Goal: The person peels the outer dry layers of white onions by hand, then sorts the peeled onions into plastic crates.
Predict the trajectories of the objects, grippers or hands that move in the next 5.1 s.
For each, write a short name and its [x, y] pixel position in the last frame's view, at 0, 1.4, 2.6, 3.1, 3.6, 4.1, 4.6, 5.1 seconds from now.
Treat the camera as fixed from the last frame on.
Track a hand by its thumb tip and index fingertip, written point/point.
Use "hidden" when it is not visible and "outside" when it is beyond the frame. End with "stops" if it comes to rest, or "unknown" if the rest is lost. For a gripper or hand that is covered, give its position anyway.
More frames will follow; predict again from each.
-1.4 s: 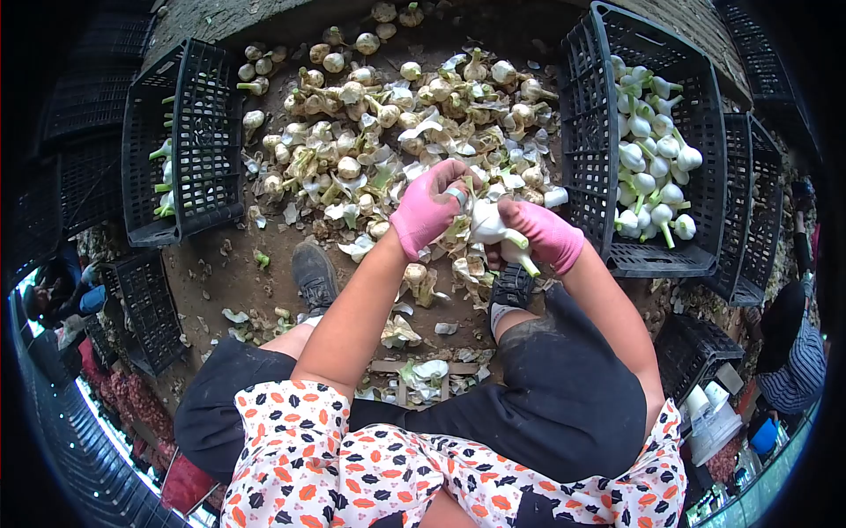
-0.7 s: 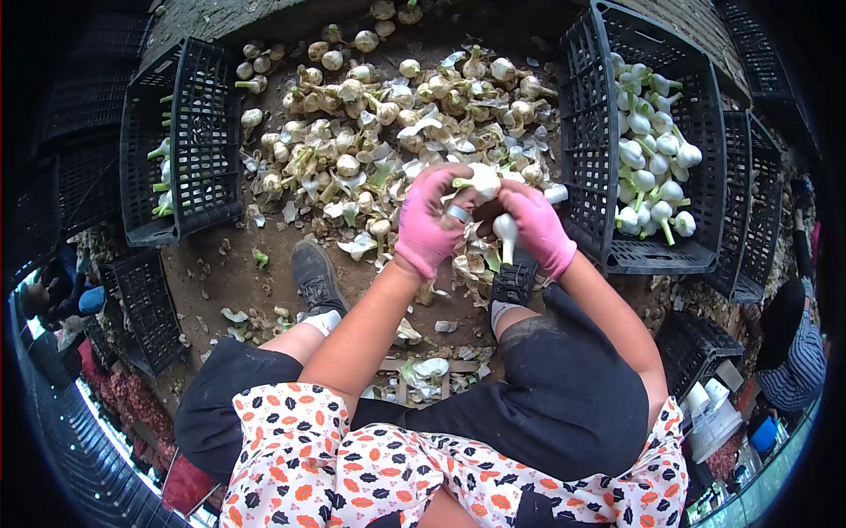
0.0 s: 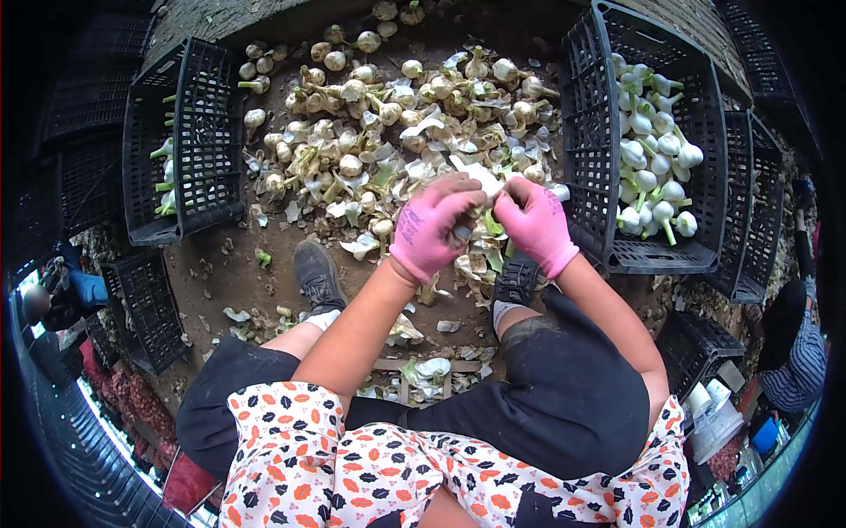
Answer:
white onion with pale stem: [482, 182] [513, 196] hidden hidden hidden hidden hidden hidden
white onion with green stem: hidden hidden [429, 74] [505, 155] [494, 182] [493, 191] [500, 178] [509, 169]
left hand: [475, 211]/[482, 195] [526, 172]/[536, 169] [410, 87]/[416, 71] [480, 133]/[487, 124] [479, 155]/[469, 125] [480, 179]/[472, 123] [481, 170]/[483, 147] [481, 175]/[479, 152]
right hand: [496, 198]/[503, 204] [568, 169]/[549, 146] [523, 126]/[505, 125] [488, 176]/[517, 133] [491, 204]/[499, 173] [488, 213]/[502, 175] [495, 202]/[518, 159] [501, 195]/[526, 151]

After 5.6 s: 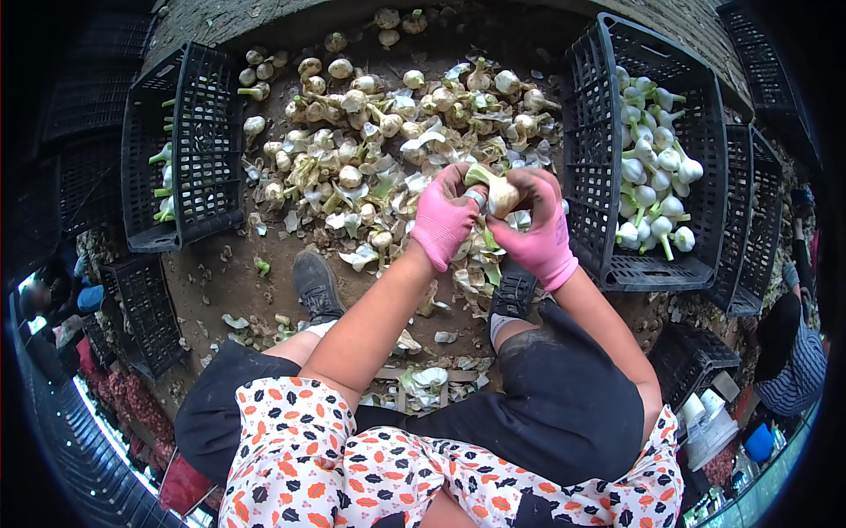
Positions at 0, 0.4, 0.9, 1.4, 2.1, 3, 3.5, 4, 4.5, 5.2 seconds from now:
white onion with green stem: [498, 195] [512, 207] [497, 264] [491, 191] [545, 218] [521, 253] [501, 290] [533, 268] [540, 261] [517, 279]
white onion with long stem: hidden hidden hidden hidden hidden hidden hidden [521, 233] [532, 227] [505, 249]
handful of loose onion skins: hidden hidden hidden hidden hidden [468, 300] [444, 295] [445, 357] hidden hidden
left hand: [485, 187]/[482, 169] [497, 226]/[503, 222] [485, 219]/[483, 205] [471, 194]/[469, 180] [479, 170]/[480, 137] [456, 295]/[463, 282] [444, 269]/[461, 266] [441, 357]/[451, 345] [479, 294]/[491, 275] [417, 344]/[438, 329]
right hand: [498, 218]/[518, 176] [522, 181]/[500, 177] [493, 230]/[460, 218] [523, 192]/[504, 180] [548, 197]/[534, 194] [516, 234]/[509, 227] [484, 271]/[477, 250] [530, 244]/[510, 242] [543, 238]/[525, 226] [512, 263]/[500, 245]

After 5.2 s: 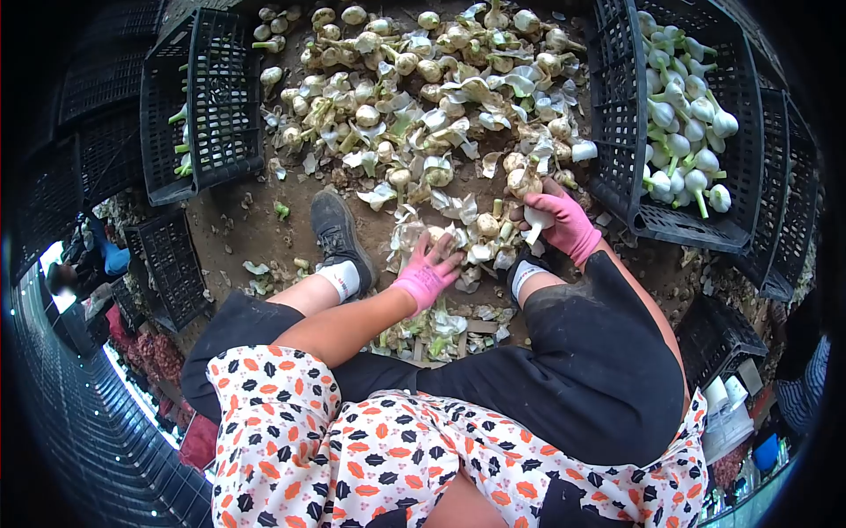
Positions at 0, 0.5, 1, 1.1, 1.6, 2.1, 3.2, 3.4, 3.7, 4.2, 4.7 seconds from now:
white onion with green stem: [538, 216] [535, 223] [543, 226] [542, 226] [539, 229] [537, 231] [560, 165] [560, 167] [554, 196] [532, 214] [536, 200]
white onion with long stem: [525, 183] [521, 188] [531, 191] [530, 193] [525, 197] [523, 198] [535, 139] [536, 140] [541, 160] [508, 176] [508, 152]
left hand: [434, 287]/[457, 272] [390, 205]/[397, 186] [423, 88]/[415, 69] [472, 109]/[485, 79] [419, 272]/[435, 254] [408, 240]/[417, 205] [513, 120]/[519, 110] [509, 125]/[511, 106] [508, 167]/[523, 153] [476, 161]/[484, 127] [504, 176]/[502, 157]
right hand: [532, 198]/[520, 180] [530, 200]/[517, 187] [539, 202]/[524, 189] [538, 203]/[525, 190] [535, 207]/[521, 194] [530, 210]/[518, 197] [529, 167]/[552, 126] [537, 154]/[550, 123] [547, 144]/[527, 160] [514, 169]/[505, 191] [528, 158]/[533, 171]

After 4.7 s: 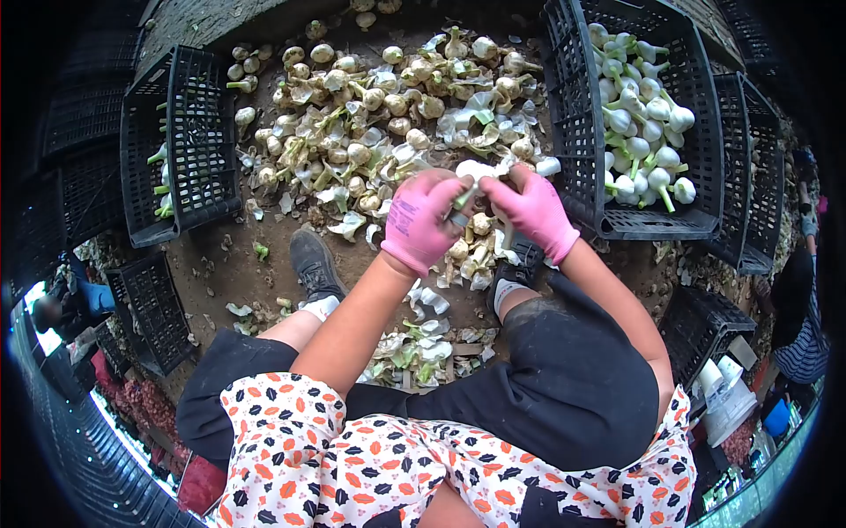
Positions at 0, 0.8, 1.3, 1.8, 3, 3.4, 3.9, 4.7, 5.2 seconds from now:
white onion with long stem: [475, 177] [457, 163] [475, 180] [606, 119] hidden hidden hidden hidden hidden
onion with dry tan skin: hidden hidden hidden hidden [481, 175] [464, 234] [385, 229] [204, 415] [217, 400]
left hand: [473, 200]/[469, 182] [439, 180]/[432, 172] [453, 194]/[448, 185] [570, 121]/[572, 112] [481, 178]/[483, 148] [466, 252]/[457, 219] [388, 254]/[361, 192] [179, 396]/[153, 369] [192, 385]/[162, 360]
right hand: [494, 180]/[499, 192] [505, 186]/[505, 195] [509, 183]/[509, 197] [502, 220]/[489, 204] [528, 171]/[509, 172] [489, 206]/[482, 213] [382, 202]/[372, 191] [236, 437]/[183, 429] [229, 414]/[198, 397]

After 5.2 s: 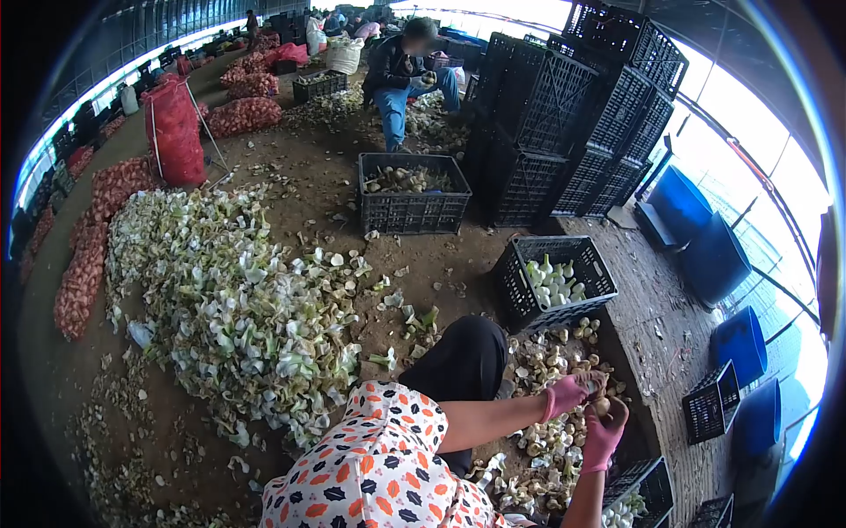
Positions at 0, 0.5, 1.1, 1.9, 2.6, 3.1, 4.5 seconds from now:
onion with dry tan skin: [601, 404] [601, 421] [582, 449] [579, 466] [566, 462] [563, 471] hidden
left hand: [595, 384]/[604, 367] [601, 417]/[614, 398] [572, 450]/[601, 426] [567, 462]/[582, 455] [555, 467]/[569, 460] [556, 450]/[569, 450] [557, 455]/[566, 435]
right hand: [591, 407]/[611, 398] [585, 426]/[613, 420] [569, 457]/[592, 446] [597, 462]/[585, 454] [585, 453]/[576, 444] [592, 458]/[578, 439] [573, 463]/[571, 458]

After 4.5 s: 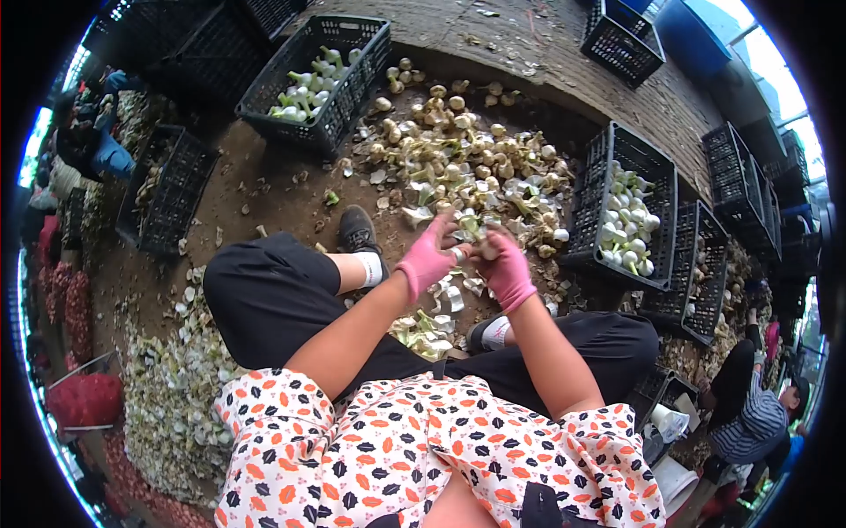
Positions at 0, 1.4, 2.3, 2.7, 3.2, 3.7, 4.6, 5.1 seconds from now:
white onion with yellow-green stem: hidden [486, 189] [474, 143] [472, 153] [466, 163] [458, 139] [459, 153] [459, 160]
left hand: [463, 244]/[454, 211] [462, 198]/[474, 177] [466, 131]/[474, 128] [461, 151]/[474, 147] [434, 167]/[442, 152] [443, 130]/[446, 129] [423, 114]/[422, 101] [445, 131]/[449, 125]
right hand: [495, 231]/[491, 223] [477, 201]/[484, 191] [469, 157]/[483, 134] [487, 131]/[478, 134] [480, 138]/[463, 148] [483, 149]/[476, 144] [459, 202]/[455, 198] [467, 131]/[448, 141]

